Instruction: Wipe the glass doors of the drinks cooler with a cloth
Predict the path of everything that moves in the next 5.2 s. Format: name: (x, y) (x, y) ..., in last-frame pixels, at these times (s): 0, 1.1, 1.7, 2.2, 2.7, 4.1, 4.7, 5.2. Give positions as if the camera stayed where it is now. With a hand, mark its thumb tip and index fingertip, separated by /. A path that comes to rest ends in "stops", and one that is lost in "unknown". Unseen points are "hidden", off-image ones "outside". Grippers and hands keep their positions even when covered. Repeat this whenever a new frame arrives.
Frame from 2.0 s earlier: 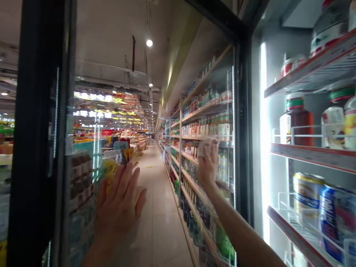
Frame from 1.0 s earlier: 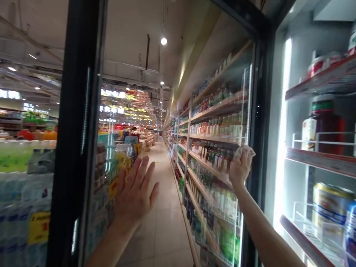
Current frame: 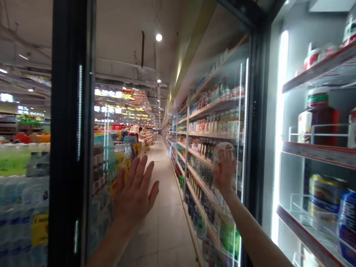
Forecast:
white cloth: (224, 154) (237, 159) (239, 152) (239, 152) (245, 146) (204, 118) (201, 99) (118, 112)
left hand: (157, 182)/(153, 163) (168, 191)/(169, 174) (169, 191)/(169, 174) (168, 192)/(169, 176) (167, 192)/(168, 176) (137, 152)/(131, 130) (135, 150)/(131, 131) (111, 144)/(98, 115)
right hand: (215, 165)/(216, 153) (228, 168)/(229, 156) (227, 159)/(229, 147) (227, 158)/(230, 146) (233, 148)/(235, 137) (200, 131)/(196, 120) (191, 113)/(190, 100) (124, 127)/(110, 111)

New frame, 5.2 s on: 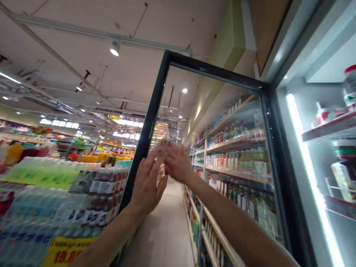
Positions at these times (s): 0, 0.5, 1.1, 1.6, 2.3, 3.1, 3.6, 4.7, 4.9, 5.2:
white cloth: (165, 148) (160, 156) (228, 124) (242, 140) (243, 155) (203, 182) (220, 194) (257, 230) (208, 247) (244, 242)
left hand: (163, 173)/(163, 155) (158, 176)/(160, 157) (177, 151)/(176, 137) (176, 151)/(176, 136) (199, 170)/(197, 151) (193, 184)/(193, 165) (189, 197)/(192, 179) (182, 242)/(184, 219) (181, 245)/(183, 222) (184, 245)/(183, 222)
right hand: (167, 159)/(161, 148) (162, 171)/(154, 163) (215, 129)/(216, 120) (235, 145)/(235, 137) (236, 166)/(233, 155) (210, 192)/(204, 179) (223, 206)/(219, 191) (242, 238)/(249, 221) (214, 262)/(206, 242) (234, 255)/(236, 235)

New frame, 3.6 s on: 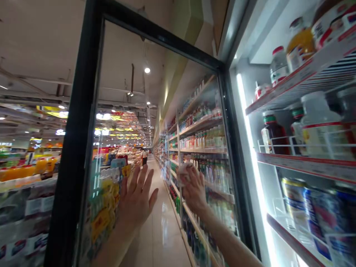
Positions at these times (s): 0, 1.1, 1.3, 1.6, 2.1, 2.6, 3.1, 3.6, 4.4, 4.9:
white cloth: (186, 174) (216, 194) (179, 223) (208, 206) (189, 216) (176, 225) (182, 214) (187, 207) (161, 214) (162, 228)
left hand: (155, 187)/(154, 169) (151, 230)/(149, 210) (151, 233)/(149, 213) (153, 233)/(148, 214) (154, 232)/(149, 213) (154, 234)/(149, 215) (153, 233)/(149, 215) (152, 234)/(149, 215) (135, 239)/(132, 218) (134, 242)/(133, 219)
right hand: (190, 184)/(185, 172) (206, 203)/(210, 189) (185, 232)/(177, 219) (201, 219)/(201, 204) (191, 229)/(187, 214) (186, 230)/(179, 216) (184, 224)/(178, 212) (187, 217)/(182, 204) (170, 220)/(162, 209) (167, 235)/(158, 224)

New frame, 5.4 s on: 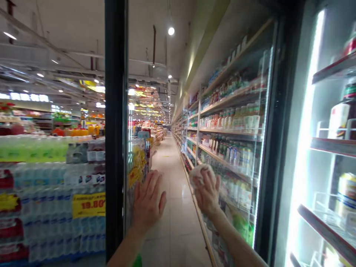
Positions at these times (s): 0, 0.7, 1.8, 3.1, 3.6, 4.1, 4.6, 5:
white cloth: (201, 177) (240, 159) (183, 183) (208, 184) (227, 185) (248, 189) (234, 169) (253, 167)
right hand: (202, 187)/(197, 175) (227, 167)/(232, 156) (192, 189)/(183, 179) (204, 197)/(203, 184) (219, 194)/(223, 182) (235, 196)/(235, 185) (223, 178)/(226, 166) (238, 170)/(242, 159)

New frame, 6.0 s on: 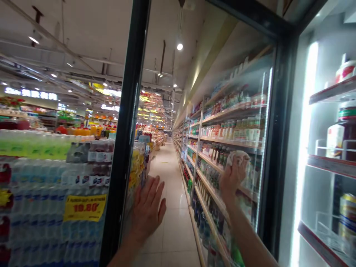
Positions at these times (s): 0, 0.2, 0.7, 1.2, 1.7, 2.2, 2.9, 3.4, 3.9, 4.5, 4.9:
white cloth: (238, 161) (185, 167) (165, 140) (174, 148) (182, 164) (176, 164) (167, 148) (167, 123) (177, 128) (181, 180) (179, 161)
left hand: (163, 197)/(164, 182) (168, 197)/(169, 180) (177, 152)/(180, 136) (183, 158)/(191, 146) (188, 166)/(195, 155) (181, 169)/(188, 156) (174, 158)/(181, 143) (182, 138)/(187, 123) (191, 143)/(196, 130) (188, 176)/(199, 168) (185, 168)/(193, 156)
right hand: (222, 167)/(227, 156) (186, 181)/(185, 164) (214, 177)/(215, 163) (213, 178)/(212, 165) (215, 179)/(214, 165) (216, 180)/(216, 166) stops

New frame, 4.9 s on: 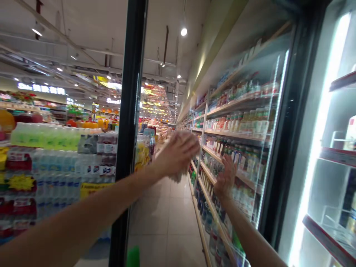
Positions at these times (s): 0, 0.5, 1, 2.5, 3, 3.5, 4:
white cloth: (182, 153) (169, 150) (175, 182) (198, 156) (272, 146) (263, 152) (264, 175)
left hand: (189, 160)/(197, 148) (175, 156)/(183, 143) (182, 177)/(194, 168) (199, 159)/(207, 141) (181, 146)/(181, 128) (187, 147)/(190, 130) (194, 175)/(199, 160)
right hand: (221, 173)/(222, 160) (221, 173)/(221, 160) (220, 173)/(220, 161) (207, 166)/(213, 148) (259, 141)/(263, 132) (246, 152)/(252, 140) (249, 172)/(258, 161)

